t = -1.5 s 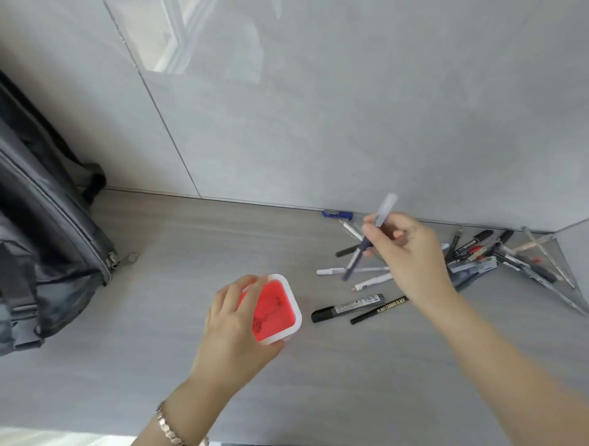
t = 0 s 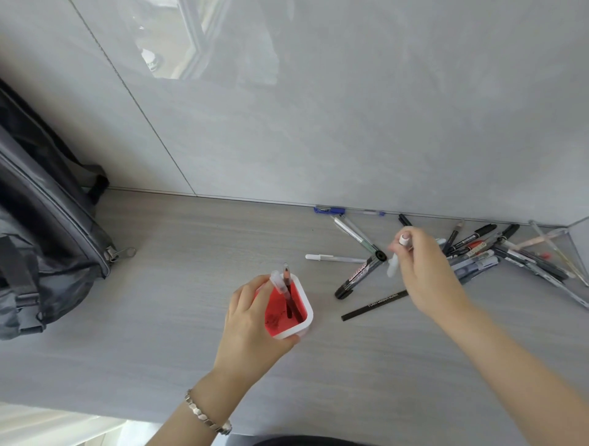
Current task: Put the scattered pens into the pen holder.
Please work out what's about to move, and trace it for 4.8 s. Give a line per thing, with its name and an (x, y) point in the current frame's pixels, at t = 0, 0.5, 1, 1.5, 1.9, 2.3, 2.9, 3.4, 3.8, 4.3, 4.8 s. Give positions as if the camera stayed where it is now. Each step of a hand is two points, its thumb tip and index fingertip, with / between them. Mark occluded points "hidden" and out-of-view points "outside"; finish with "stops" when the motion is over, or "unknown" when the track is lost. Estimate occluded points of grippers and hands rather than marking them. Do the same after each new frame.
white and red pen holder: (287, 306) (289, 308) (290, 307) (282, 308) (301, 312) (415, 302) (430, 298) (428, 302) (416, 307) (428, 311) (418, 302)
clear-capped dark pen and pencil: (286, 291) (288, 284) (288, 288) (285, 288) (294, 294) (431, 286) (450, 289) (449, 292) (436, 294) (437, 288) (439, 282)
white pen with red label: (399, 255) (295, 309) (277, 329) (267, 332) (281, 322) (395, 288) (410, 287) (408, 286) (395, 294) (403, 287) (411, 279)
thick black marker and black pencil: (365, 288) (365, 288) (359, 307) (325, 282) (308, 305) (409, 290) (427, 288) (426, 290) (413, 298) (430, 282) (427, 281)
white pen and green-white pen: (345, 248) (345, 248) (345, 248) (345, 248) (345, 248) (345, 248) (354, 248) (341, 293) (397, 282) (419, 295) (403, 295)
left hand: (304, 333)/(282, 277) (304, 336)/(283, 276) (303, 335)/(283, 278) (301, 340)/(269, 272) (314, 352)/(296, 288) (351, 279)/(359, 236) (340, 252)/(344, 226) (320, 299)/(314, 296) (370, 290)/(388, 269) (431, 300)/(436, 276) (355, 235)/(358, 224)
right hand: (396, 242)/(397, 254) (299, 305)/(294, 285) (368, 308)/(358, 297) (308, 281)/(310, 268) (297, 347)/(316, 267) (400, 338)/(431, 274) (413, 333)/(449, 276) (413, 331)/(448, 279) (402, 335)/(438, 277) (400, 332)/(442, 279) (399, 333)/(434, 276)

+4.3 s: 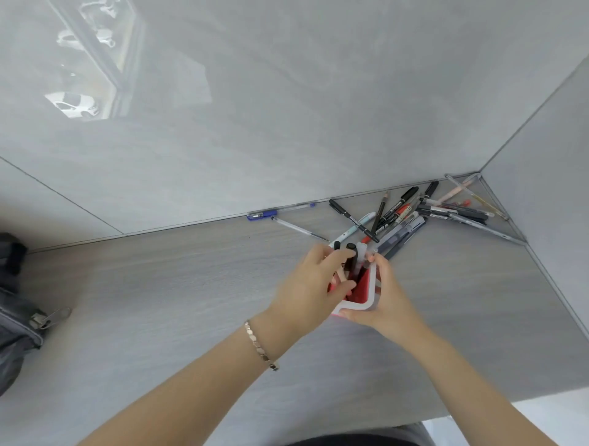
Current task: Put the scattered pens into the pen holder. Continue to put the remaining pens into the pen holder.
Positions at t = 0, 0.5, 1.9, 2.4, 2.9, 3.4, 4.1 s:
white and red pen holder: (355, 287) (346, 281) (346, 288) (346, 286) (323, 268) (262, 268) (261, 275)
white pen with red label: (334, 269) (339, 258) (339, 261) (325, 254) (312, 247) (247, 252) (247, 256)
thick black marker and black pencil: (349, 258) (347, 256) (347, 261) (351, 257) (319, 243) (250, 243) (249, 250)
white pen and green-white pen: (341, 274) (331, 279) (327, 273) (342, 272) (307, 266) (248, 271) (248, 276)
blue-capped pen and clear pen: (281, 216) (287, 219) (322, 283) (326, 281) (300, 284) (244, 287) (245, 290)
slim black marker: (353, 220) (353, 220) (353, 220) (353, 220) (342, 205) (359, 209) (306, 236)
light blue pen: (353, 229) (353, 229) (353, 229) (353, 229) (353, 229) (340, 232) (299, 219)
left hand: (350, 276)/(352, 252) (290, 231)/(293, 220) (296, 288)/(316, 275) (351, 296)/(340, 230) (330, 293)/(319, 240) (279, 300)/(257, 245) (278, 302)/(249, 248)
right hand: (336, 314)/(359, 253) (335, 316)/(354, 252) (337, 318)/(354, 257) (372, 291)/(363, 233) (347, 207)/(346, 205) (340, 218)/(352, 228) (291, 219)/(285, 216)

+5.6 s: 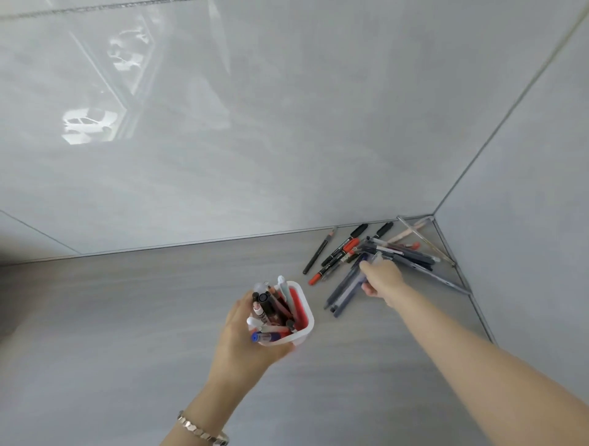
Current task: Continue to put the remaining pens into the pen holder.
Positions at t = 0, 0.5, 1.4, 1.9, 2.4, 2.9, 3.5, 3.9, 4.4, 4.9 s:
white and red pen holder: (284, 315) (301, 319) (301, 313) (296, 315) (294, 326) (294, 326) (293, 317) (298, 313) stops
blue-capped pen and clear pen: (264, 337) (278, 330) (277, 327) (278, 329) (273, 329) (268, 330) (283, 325) stops
light blue pen: (286, 294) (310, 295) (302, 288) (297, 292) hidden hidden hidden hidden hidden hidden
bunch of gray-blue gel pens: (351, 285) (331, 303) (319, 303) (316, 305) (313, 310) hidden hidden hidden hidden hidden
bunch of gray and black pens: (428, 273) (428, 273) (404, 268) (384, 287) (344, 303) (352, 265) (307, 305) (322, 298) (319, 302) (318, 304)
bunch of dark blue and clear pens: hidden (348, 271) (348, 271) (348, 271) (348, 271) (348, 271) (348, 271) (345, 274) (368, 322) (378, 326)
left hand: (304, 346)/(283, 297) (310, 346)/(300, 296) (308, 339)/(292, 297) (313, 348)/(271, 264) (280, 299)/(291, 301) (291, 333)/(265, 269) (303, 342)/(285, 281) stops
right hand: (362, 265)/(365, 274) (318, 298)/(320, 298) (389, 268)/(391, 257) (368, 281)/(358, 286) (384, 274)/(355, 267) (374, 225)/(367, 207) (313, 300)/(305, 284) (358, 269)/(337, 257) (376, 317)/(361, 314) (367, 320)/(382, 314)

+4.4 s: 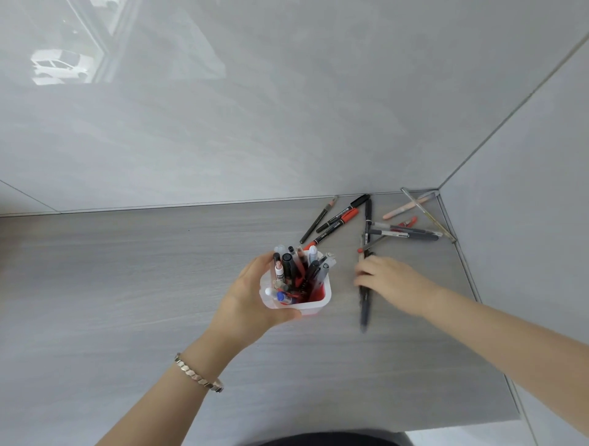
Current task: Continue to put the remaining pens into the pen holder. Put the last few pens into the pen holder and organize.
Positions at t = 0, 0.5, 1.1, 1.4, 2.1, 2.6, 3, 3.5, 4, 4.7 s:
white and red pen holder: (298, 285) (298, 286) (297, 285) (295, 288) (296, 281) (405, 256) (450, 250) (403, 276) (349, 305) (381, 305)
blue-capped pen and clear pen: (283, 297) (281, 297) (281, 296) (282, 296) (283, 293) (393, 251) (437, 239) (381, 271) (377, 280) (371, 292)
bunch of dark blue and clear pens: (364, 294) (374, 298) (353, 253) (328, 269) (319, 281) (426, 275) (468, 269) (417, 296) (367, 324) hidden
red marker and black marker: (339, 219) (339, 219) (339, 219) (339, 219) (339, 219) (339, 219) (349, 210) (336, 196) (312, 277) (355, 289)
left hand: (300, 313)/(283, 251) (300, 314)/(283, 250) (300, 313)/(281, 249) (302, 313)/(282, 250) (301, 311)/(285, 254) (352, 270)/(357, 215) (334, 226)/(336, 214) (353, 191)/(367, 191) (340, 269)/(334, 227) (357, 212)/(361, 191)
right hand: (374, 290)/(359, 286) (364, 292)/(379, 287) (325, 257)/(328, 259) (307, 249)/(309, 230) (293, 303)/(304, 222) (394, 291)/(424, 220) (443, 276)/(463, 223) (388, 310)/(417, 242) (340, 341)/(368, 254) (370, 341)/(399, 261)

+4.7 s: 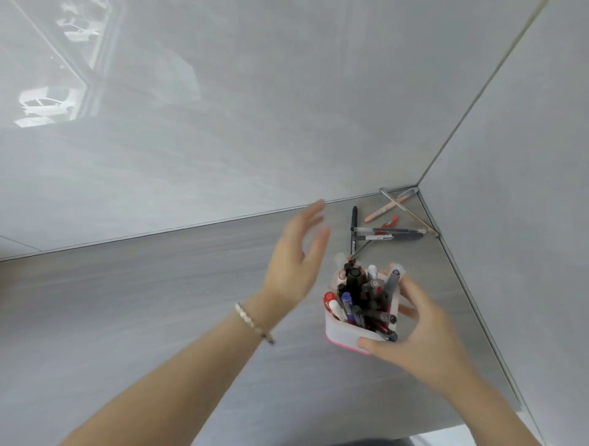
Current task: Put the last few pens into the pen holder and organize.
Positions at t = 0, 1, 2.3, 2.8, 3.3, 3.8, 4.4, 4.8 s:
white and red pen holder: (361, 314) (338, 301) (297, 304) (294, 305) (294, 305) (291, 306) (287, 309) (296, 304)
blue-capped pen and clear pen: (348, 303) (318, 305) (293, 307) (291, 303) (292, 303) stops
red marker and black marker: (335, 300) hidden (277, 320) (273, 315) stops
pair of black and clear gel pens: (388, 235) (388, 235) (388, 235) (383, 234) (382, 250) (344, 310) (323, 304) (311, 301)
left hand: (326, 223)/(329, 201) (311, 285)/(322, 251) (306, 349)/(288, 258) (298, 338)/(286, 270) (298, 335)/(276, 262) (299, 337)/(278, 262) (299, 337)/(279, 263) (302, 331)/(281, 260)
right hand: (353, 352)/(375, 267) (334, 340)/(355, 261) (310, 343)/(309, 261) (405, 244)/(404, 227) (394, 266)/(387, 260) (353, 307)/(385, 321) (297, 299)/(288, 264) (406, 221)/(406, 207)

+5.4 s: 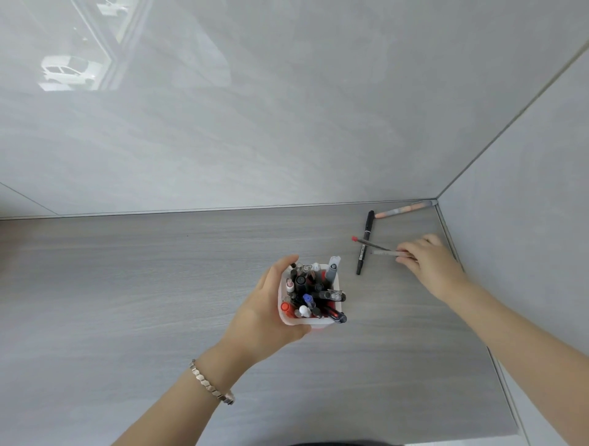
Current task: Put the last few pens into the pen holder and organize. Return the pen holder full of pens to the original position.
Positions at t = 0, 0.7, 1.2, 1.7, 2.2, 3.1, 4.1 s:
white and red pen holder: (309, 296) (304, 298) (310, 297) (309, 297) (306, 298) (310, 294) (331, 299)
red gel pen: (379, 246) (326, 288) (340, 300) (339, 299) (335, 295) (332, 296) hidden
clear pen with gold ink: (398, 254) (308, 263) (406, 265) (431, 293) (340, 283) hidden hidden
pink patterned pen: (404, 209) (404, 209) (404, 209) (404, 209) (404, 209) (404, 209) (410, 275)
black twin-tip marker: (364, 242) (364, 242) (364, 242) (364, 242) (364, 242) (361, 240) (430, 290)
left hand: (313, 327)/(296, 256) (314, 329)/(303, 261) (312, 327)/(296, 256) (312, 328)/(295, 256) (311, 329)/(296, 255) (312, 324)/(301, 259) (344, 287)/(345, 260)
right hand: (400, 258)/(402, 253) (312, 263)/(326, 264) (398, 279)/(385, 263) (429, 282)/(442, 279) (329, 273)/(348, 266) (355, 221)/(364, 207) (409, 267)/(435, 236)

